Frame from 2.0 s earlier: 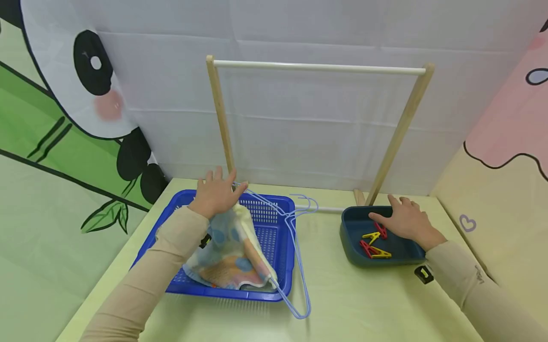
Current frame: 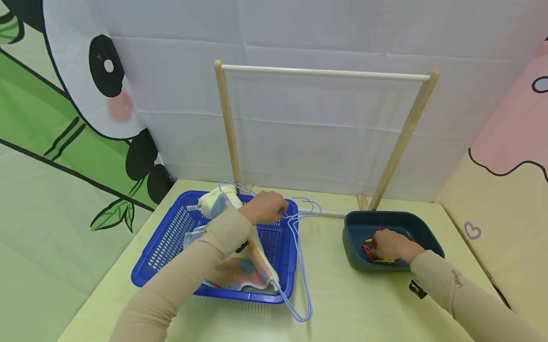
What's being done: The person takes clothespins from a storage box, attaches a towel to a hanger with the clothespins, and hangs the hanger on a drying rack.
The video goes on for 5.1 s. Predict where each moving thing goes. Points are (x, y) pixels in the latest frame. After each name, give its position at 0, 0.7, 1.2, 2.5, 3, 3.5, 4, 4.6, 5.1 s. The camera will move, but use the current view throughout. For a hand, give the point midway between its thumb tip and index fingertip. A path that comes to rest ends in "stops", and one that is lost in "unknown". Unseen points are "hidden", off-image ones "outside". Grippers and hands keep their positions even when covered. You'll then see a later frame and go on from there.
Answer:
light blue wire hanger: (287, 219) (287, 218) (288, 218) (282, 217) (282, 214) (280, 212) (282, 210) (289, 206) (285, 203)
left hand: (277, 216) (277, 217) (277, 219) (270, 218) (269, 216) (267, 214) (271, 209) (279, 205) (275, 204)

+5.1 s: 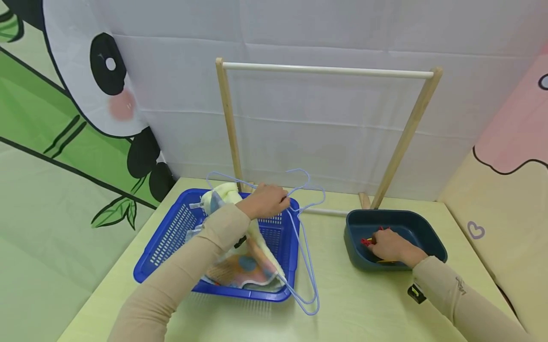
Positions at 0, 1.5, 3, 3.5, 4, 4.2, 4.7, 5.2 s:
light blue wire hanger: (286, 201) (268, 182) (254, 126) (260, 104) (281, 106) (284, 111) (289, 127) (288, 137)
striped towel with blue dots: (243, 256) (237, 251) (244, 212) (258, 197) (277, 192) (280, 193) (283, 200) (282, 203)
red clothespin: (366, 241) (368, 238) (369, 222) (372, 213) (368, 200) (365, 194) (359, 186) (353, 183)
left hand: (276, 202) (257, 175) (242, 109) (253, 84) (276, 94) (280, 102) (287, 119) (286, 128)
right hand: (363, 249) (362, 239) (360, 217) (362, 208) (360, 197) (358, 193) (354, 186) (349, 183)

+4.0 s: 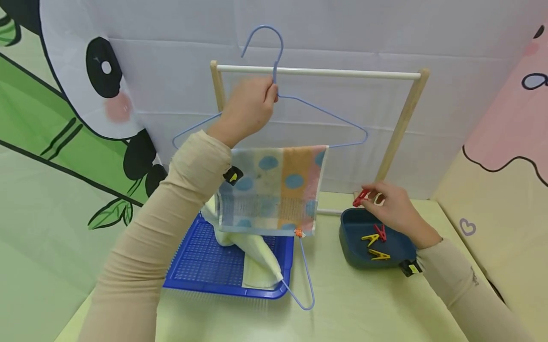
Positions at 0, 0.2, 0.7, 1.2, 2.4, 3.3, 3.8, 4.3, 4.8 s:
light blue wire hanger: (274, 106) (276, 112) (282, 128) (281, 137) (285, 159) (287, 159) (286, 158) stops
striped towel with blue dots: (271, 190) (273, 192) (276, 199) (275, 201) (273, 214) stops
red clothespin: (360, 198) (357, 192) (351, 185) (345, 181) (330, 189) (328, 188) (327, 185) stops
left hand: (268, 95) (272, 103) (280, 119) (279, 129) (285, 152) (285, 152) (282, 151) (278, 150) (278, 154)
right hand: (352, 195) (351, 192) (347, 185) (341, 181) (323, 190) (320, 190) (321, 185) (337, 204) (353, 234)

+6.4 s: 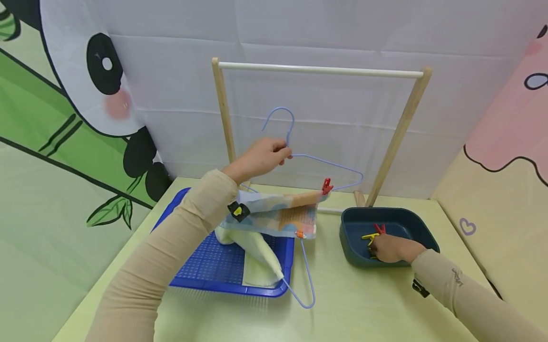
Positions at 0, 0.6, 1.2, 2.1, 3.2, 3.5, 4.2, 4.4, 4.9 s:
red clothespin: (327, 186) (327, 186) (327, 182) (325, 182) (327, 184) (330, 190) (328, 183) (330, 182) (328, 173)
yellow clothespin: (374, 254) (370, 246) (366, 238) (359, 222) (342, 222) (337, 221) (319, 222) (315, 223) (302, 224)
right hand: (367, 254) (361, 251) (358, 241) (344, 225) (325, 224) (320, 223) (309, 225) (304, 223) (294, 225)

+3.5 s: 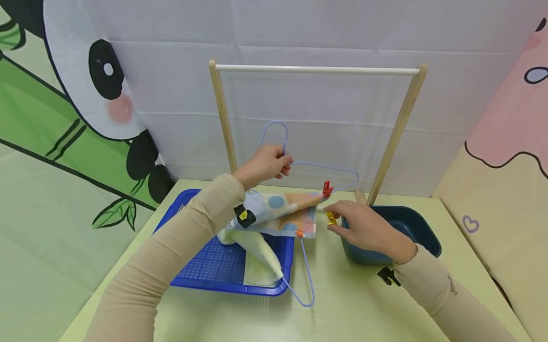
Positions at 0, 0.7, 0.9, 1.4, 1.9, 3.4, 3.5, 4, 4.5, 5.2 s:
red clothespin: (327, 189) (326, 182) (328, 181) (325, 172) (326, 169) (327, 169) (327, 169) (328, 170) (326, 170) (326, 175)
yellow clothespin: (331, 219) (314, 221) (309, 221) (297, 223) (288, 225) (274, 230) (273, 230) (271, 232) (269, 232) (260, 229)
left hand: (284, 162) (282, 159) (283, 159) (281, 154) (279, 151) (280, 151) (280, 151) (281, 151) (280, 151) (282, 156)
right hand: (318, 222) (306, 224) (301, 222) (292, 224) (285, 226) (272, 233) (270, 233) (267, 234) (265, 234) (270, 229)

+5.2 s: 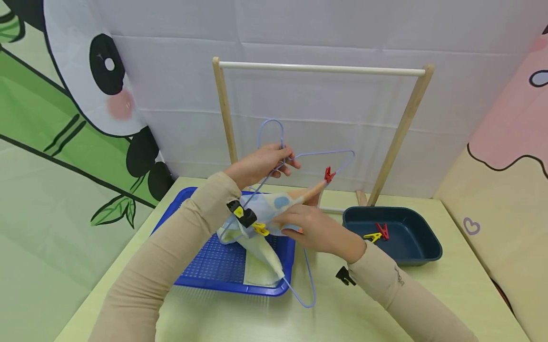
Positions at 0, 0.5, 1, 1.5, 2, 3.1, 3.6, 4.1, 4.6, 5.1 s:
light blue wire hanger: (285, 166) (289, 169) (291, 168) (291, 168) (294, 166) (309, 131) (330, 113) (348, 116) (356, 116) (359, 107)
striped towel with blue dots: (277, 207) (281, 212) (280, 212) (280, 211) (280, 210) (287, 206) (304, 200) (328, 201) (339, 198) (340, 189)
red clothespin: (329, 175) (331, 180) (331, 182) (331, 194) (332, 196) (348, 172) (371, 160) (390, 161) (398, 159) (396, 148)
yellow clothespin: (261, 229) (258, 231) (247, 209) hidden hidden (245, 162) (260, 147) (283, 149) (298, 147) (300, 139)
left hand: (285, 155) (289, 162) (288, 163) (291, 162) (291, 157) (271, 129) (283, 107) (295, 116) (303, 121) (304, 111)
right hand: (271, 229) (298, 214) (330, 186) (341, 177) (337, 182) (357, 152) (382, 137) (401, 137) (409, 135) (407, 125)

